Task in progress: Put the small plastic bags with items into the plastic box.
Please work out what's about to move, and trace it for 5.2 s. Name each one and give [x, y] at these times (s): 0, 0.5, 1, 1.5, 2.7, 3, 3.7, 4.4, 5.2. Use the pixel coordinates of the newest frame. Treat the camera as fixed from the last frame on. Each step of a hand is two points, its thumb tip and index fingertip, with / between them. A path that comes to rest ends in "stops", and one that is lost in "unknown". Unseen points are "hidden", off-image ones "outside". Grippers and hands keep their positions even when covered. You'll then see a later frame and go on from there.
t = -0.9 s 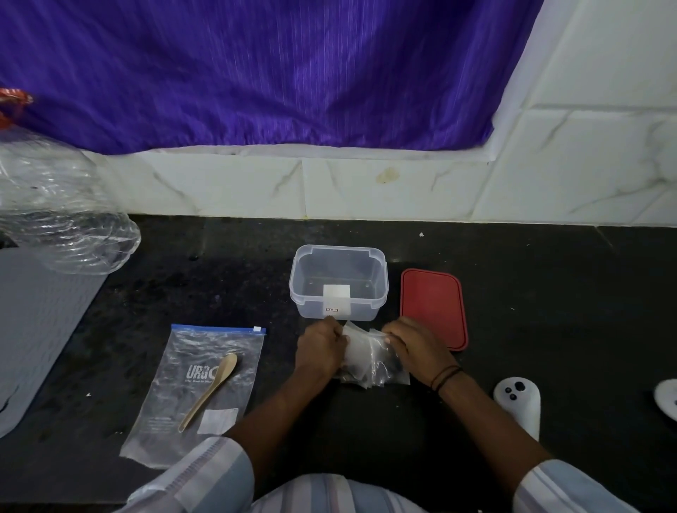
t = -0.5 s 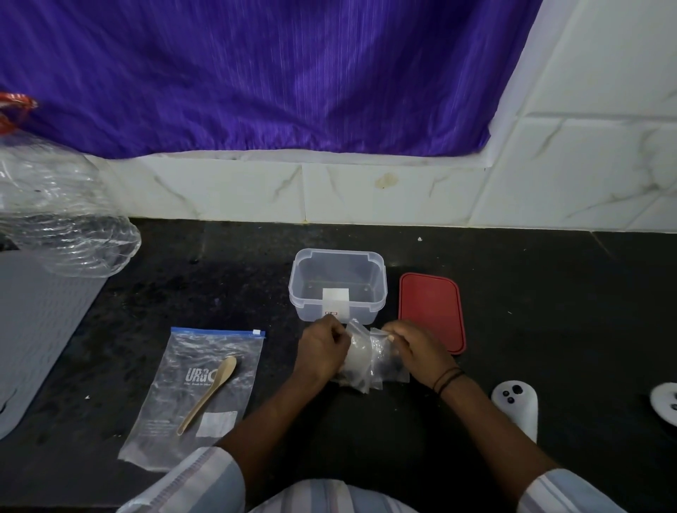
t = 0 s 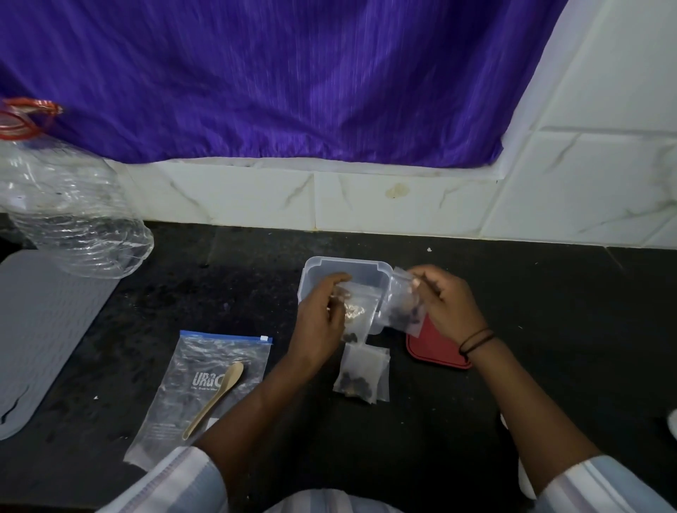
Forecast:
small clear zip bag with items: [357, 312] [342, 287] [339, 308] [341, 306] [327, 296] [327, 296] hidden hidden hidden
small clear zip bag with items: [403, 303] [372, 290] [361, 307] [359, 304] [364, 297] [364, 297] [364, 297] hidden hidden
small clear zip bag with dark items: [361, 372] [361, 372] [361, 372] [361, 372] [359, 369] [359, 365] [331, 270] [339, 298] [339, 297]
small clear zip bag with items: hidden hidden hidden hidden hidden [373, 366] [367, 267] [355, 298] [351, 298]
left hand: [335, 302]/[345, 275] [325, 270]/[326, 254] [328, 284]/[324, 266] [329, 285]/[329, 278] [344, 360]/[342, 359] [346, 348]/[343, 353] [317, 259]/[319, 255] [324, 277]/[323, 271] [335, 287]/[334, 280]
right hand: [416, 281]/[404, 277] [376, 265]/[365, 268] [360, 287]/[360, 286] [360, 278]/[361, 279] [383, 361]/[383, 361] [386, 358]/[388, 351] [394, 253]/[379, 247] [359, 279]/[363, 273] [354, 282]/[355, 281]

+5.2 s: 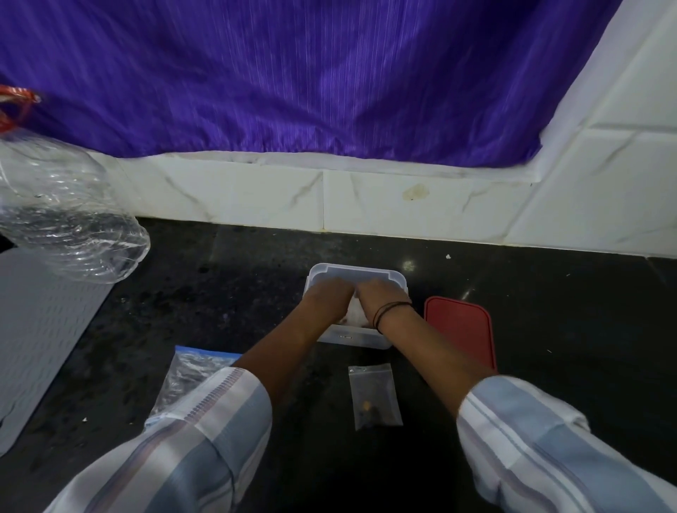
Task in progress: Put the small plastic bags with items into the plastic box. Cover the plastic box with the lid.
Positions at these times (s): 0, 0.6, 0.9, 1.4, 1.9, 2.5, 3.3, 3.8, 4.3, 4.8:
small clear zip bag with dark items: [348, 313] [334, 311] [334, 311] hidden hidden hidden hidden hidden hidden hidden
small clear zip bag with orange and dark items: [374, 397] [372, 396] [370, 402] [367, 294] [333, 305] [337, 308] [343, 314] [343, 314] hidden hidden
red plastic lid: [460, 340] [460, 340] [460, 340] [460, 340] [460, 340] [460, 340] [457, 331] [384, 268] [358, 289] [358, 294]
left hand: [344, 301]/[343, 292] [353, 387]/[352, 378] [351, 388]/[351, 377] [320, 303]/[318, 296] [313, 306]/[316, 291] [348, 311]/[353, 304] [450, 385]/[437, 371] [317, 256]/[324, 263] [304, 287]/[306, 291] [304, 292]/[307, 290]
right hand: [365, 297]/[367, 294] [379, 391]/[393, 388] [381, 397]/[385, 404] [384, 285]/[384, 278] [351, 295]/[351, 300] [419, 281]/[423, 294] [475, 346]/[483, 341] [419, 296]/[412, 292] [376, 327]/[370, 314] [373, 331]/[367, 324]

